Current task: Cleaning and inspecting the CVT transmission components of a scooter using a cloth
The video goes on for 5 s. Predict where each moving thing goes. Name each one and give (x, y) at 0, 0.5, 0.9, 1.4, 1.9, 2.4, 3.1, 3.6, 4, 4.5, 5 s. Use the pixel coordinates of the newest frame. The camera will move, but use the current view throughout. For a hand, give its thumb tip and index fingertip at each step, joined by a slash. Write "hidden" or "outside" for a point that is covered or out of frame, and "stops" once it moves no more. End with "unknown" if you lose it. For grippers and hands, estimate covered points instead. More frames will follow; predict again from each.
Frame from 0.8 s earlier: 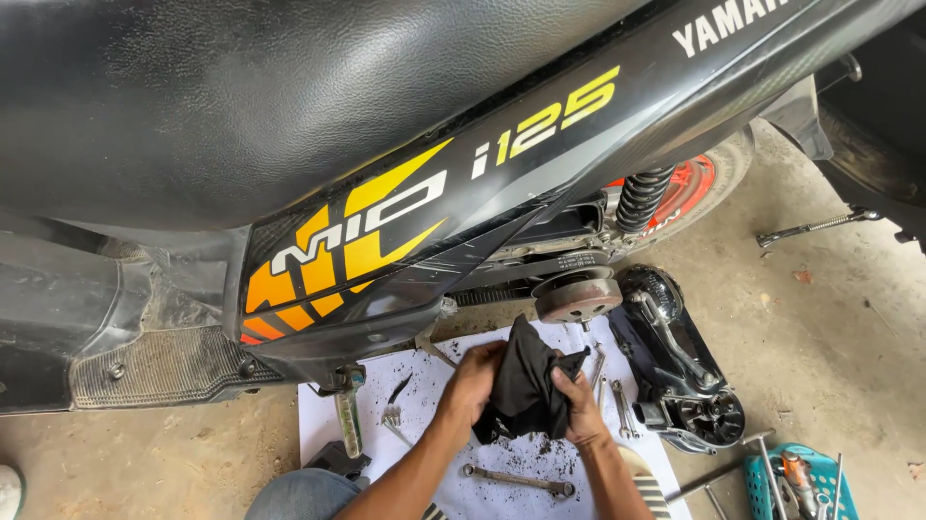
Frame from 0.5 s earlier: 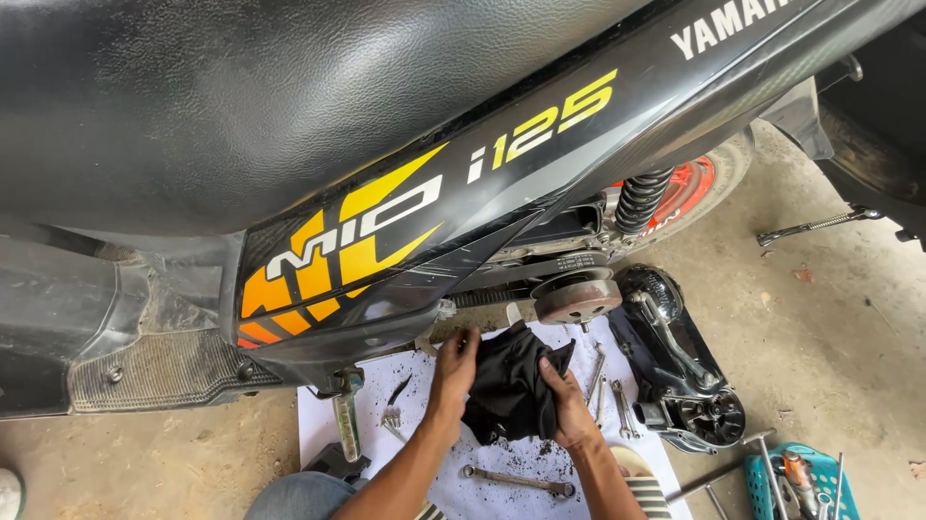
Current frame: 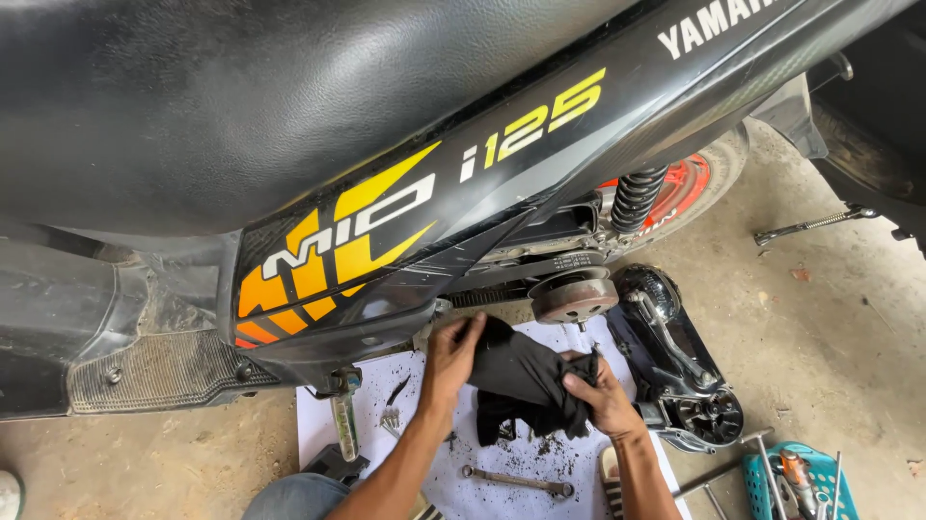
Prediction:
black cloth: (521, 371) (519, 376) (518, 378) (512, 363) (531, 335) (532, 332) (530, 336) (535, 335) (535, 339) (501, 329) (520, 325)
left hand: (482, 321)/(495, 332) (494, 338)/(490, 327) (499, 359)/(499, 333) (510, 341)/(515, 332) (542, 336)/(529, 311) (528, 332)/(517, 317) (525, 321)/(525, 309) (533, 335)/(524, 324) (541, 354)/(542, 347) (502, 346)/(494, 331) (508, 328)/(505, 314)
right hand: (566, 380)/(561, 363) (541, 382)/(528, 362) (531, 387)/(525, 367) (520, 368)/(517, 359) (545, 348)/(536, 349) (540, 341)/(533, 341) (534, 335)/(528, 336) (533, 342)/(528, 343) (552, 356)/(548, 355) (521, 337)/(519, 335) (517, 333)/(516, 331)

